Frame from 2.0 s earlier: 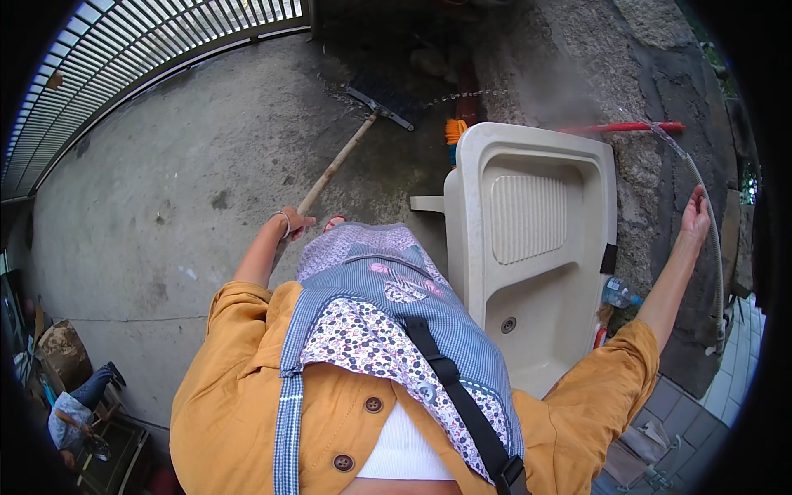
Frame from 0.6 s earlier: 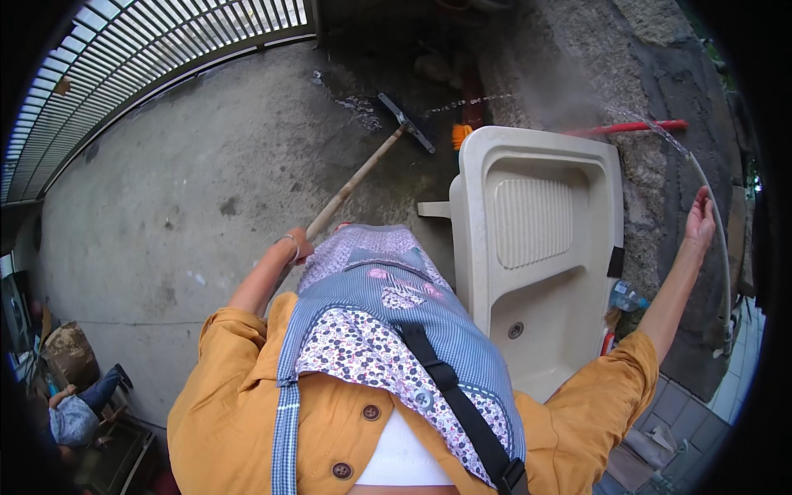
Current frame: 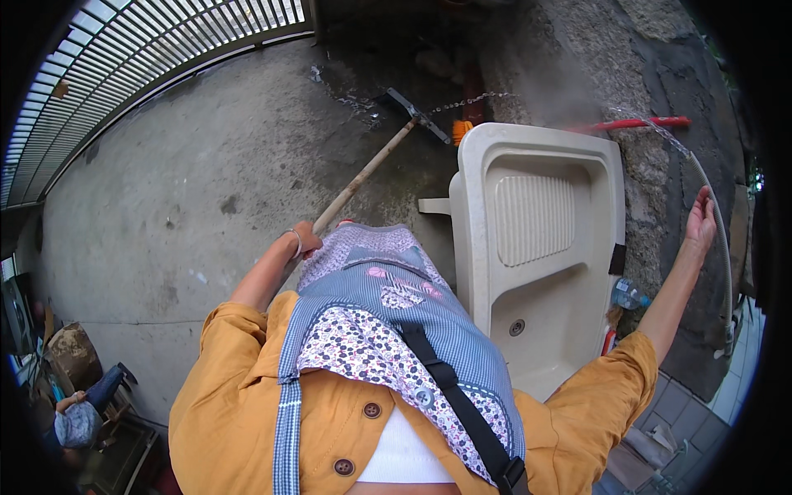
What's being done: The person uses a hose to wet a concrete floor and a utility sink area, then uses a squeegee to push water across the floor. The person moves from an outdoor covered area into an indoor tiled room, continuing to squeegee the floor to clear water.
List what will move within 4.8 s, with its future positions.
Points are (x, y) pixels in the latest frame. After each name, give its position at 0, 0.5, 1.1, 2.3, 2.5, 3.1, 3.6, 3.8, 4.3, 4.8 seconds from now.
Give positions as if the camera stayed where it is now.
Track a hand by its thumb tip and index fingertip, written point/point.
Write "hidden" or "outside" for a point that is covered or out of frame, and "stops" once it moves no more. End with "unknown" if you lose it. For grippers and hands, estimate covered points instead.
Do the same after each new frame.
wooden-handled floor squeegee: (364, 174) (350, 180) (376, 155) (351, 196) stops
left hand: (319, 244)/(316, 243) (341, 211)/(326, 213) (355, 185)/(353, 186) (348, 220)/(344, 227) (347, 224)/(342, 231) (343, 236)/(335, 240) (345, 238)/(336, 244) stops

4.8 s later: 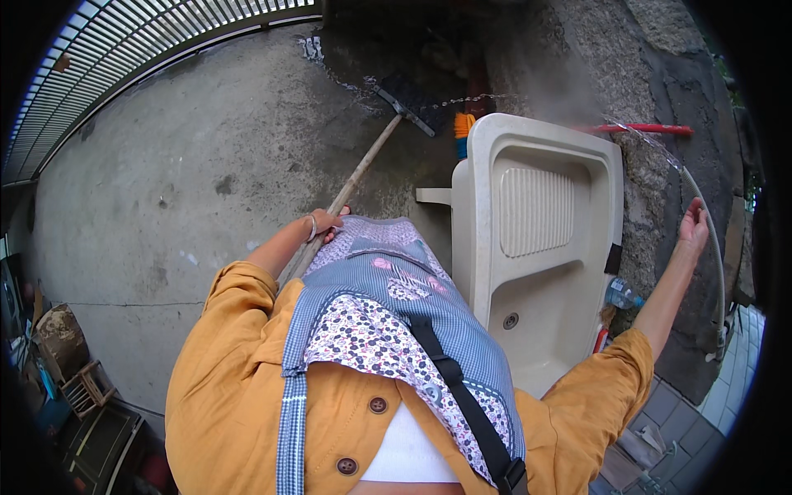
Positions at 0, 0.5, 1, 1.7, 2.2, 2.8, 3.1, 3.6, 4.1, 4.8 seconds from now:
wooden-handled floor squeegee: (355, 177) (355, 178) (354, 179) (357, 168) (354, 194) (354, 189) (367, 199) (361, 201) stops
left hand: (342, 222)/(335, 230) (341, 225)/(335, 230) (339, 226)/(336, 222) (320, 226)/(318, 231) (317, 243)/(311, 251) (313, 231)/(310, 227) (329, 236)/(323, 232) (325, 245)/(319, 244) stops
right hand: (704, 210)/(701, 205) (702, 209)/(698, 206) (715, 205)/(712, 199) (717, 204)/(716, 196) (714, 202)/(712, 197) (712, 204)/(710, 198) (712, 202)/(710, 196) (705, 203)/(702, 199) (706, 202)/(703, 196) (716, 199)/(715, 193)

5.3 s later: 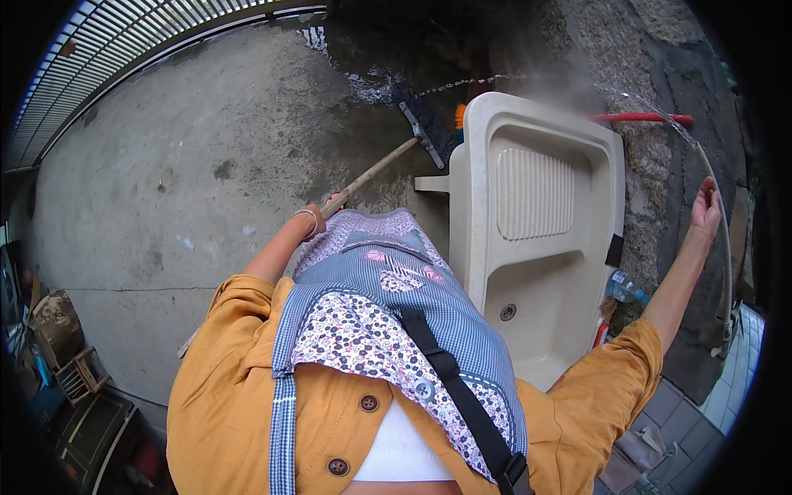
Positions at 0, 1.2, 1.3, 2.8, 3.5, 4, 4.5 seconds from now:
wooden-handled floor squeegee: (358, 183) (348, 148) (346, 149) (354, 130) (346, 145) (346, 140) (341, 140)
left hand: (320, 227)/(314, 227) (307, 210)/(302, 212) (306, 209)/(301, 210) (317, 195)/(311, 196) (320, 200)/(315, 202) (321, 200)/(314, 201) (319, 198)/(310, 197)

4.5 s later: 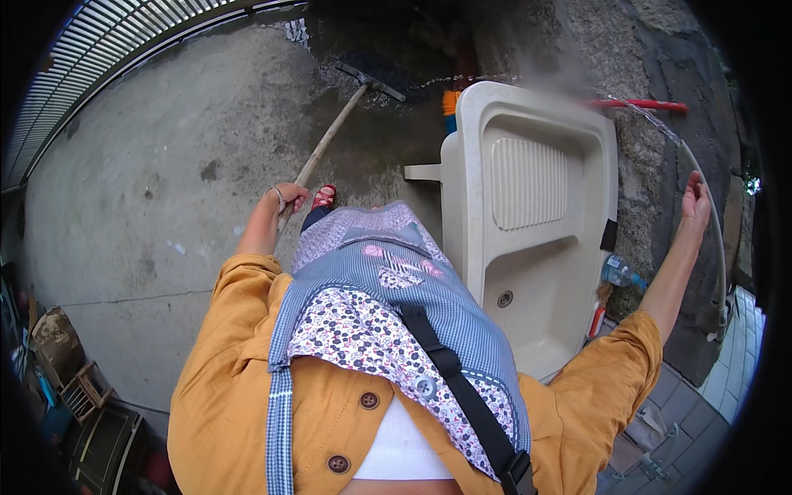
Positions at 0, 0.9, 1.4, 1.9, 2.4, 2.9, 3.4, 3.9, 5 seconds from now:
wooden-handled floor squeegee: (329, 135) (327, 137) (321, 134) (319, 136) (319, 136) (321, 151) (321, 144) (322, 146) (342, 140)
left hand: (309, 195)/(301, 195) (310, 195)/(302, 196) (302, 197)/(295, 198) (300, 195)/(292, 196) (301, 198)/(294, 198) (292, 219)/(288, 221) (290, 223)/(284, 223) (289, 211)/(284, 213) (297, 205)/(291, 205)
right hand: (703, 183)/(699, 177) (704, 183)/(699, 177) (703, 183)/(699, 177) (704, 181)/(700, 175) (708, 180)/(704, 173) (708, 178)/(703, 171) (707, 180)/(702, 172) (704, 177)/(700, 171) (677, 220)/(679, 217)

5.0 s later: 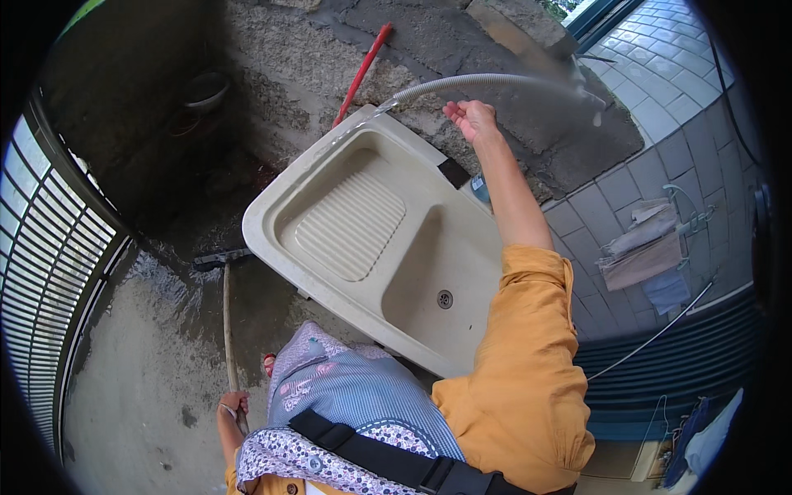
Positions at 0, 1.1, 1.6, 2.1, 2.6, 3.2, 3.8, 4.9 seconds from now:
wooden-handled floor squeegee: (228, 328) (229, 333) (239, 396) (253, 392) (263, 421) (276, 449) (270, 434) (287, 470)
left hand: (246, 395)/(243, 398) (253, 390)/(253, 398) (276, 473)/(272, 476) outside outside outside outside outside
right hand: (464, 104)/(464, 98) (598, 91)/(605, 103) (267, 355)/(257, 350) (277, 418)/(260, 422) (287, 441)/(284, 438) outside/(311, 492) (296, 450)/(295, 449) (291, 447)/(286, 440)

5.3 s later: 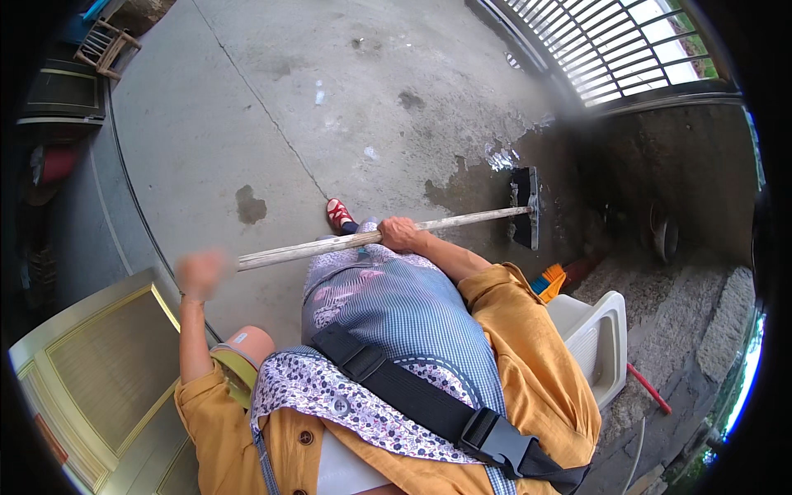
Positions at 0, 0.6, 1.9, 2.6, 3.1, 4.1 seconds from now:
wooden-handled floor squeegee: (408, 228) (391, 225) (357, 241) (375, 240) (383, 241) (370, 241)
left hand: (220, 249)/(213, 266) (165, 255)/(159, 273) (225, 245)/(215, 264) (231, 248)/(222, 261) (227, 252)/(217, 266) (126, 285)/(124, 309)
right hand: (382, 238)/(386, 237) (347, 240)/(351, 236) unknown

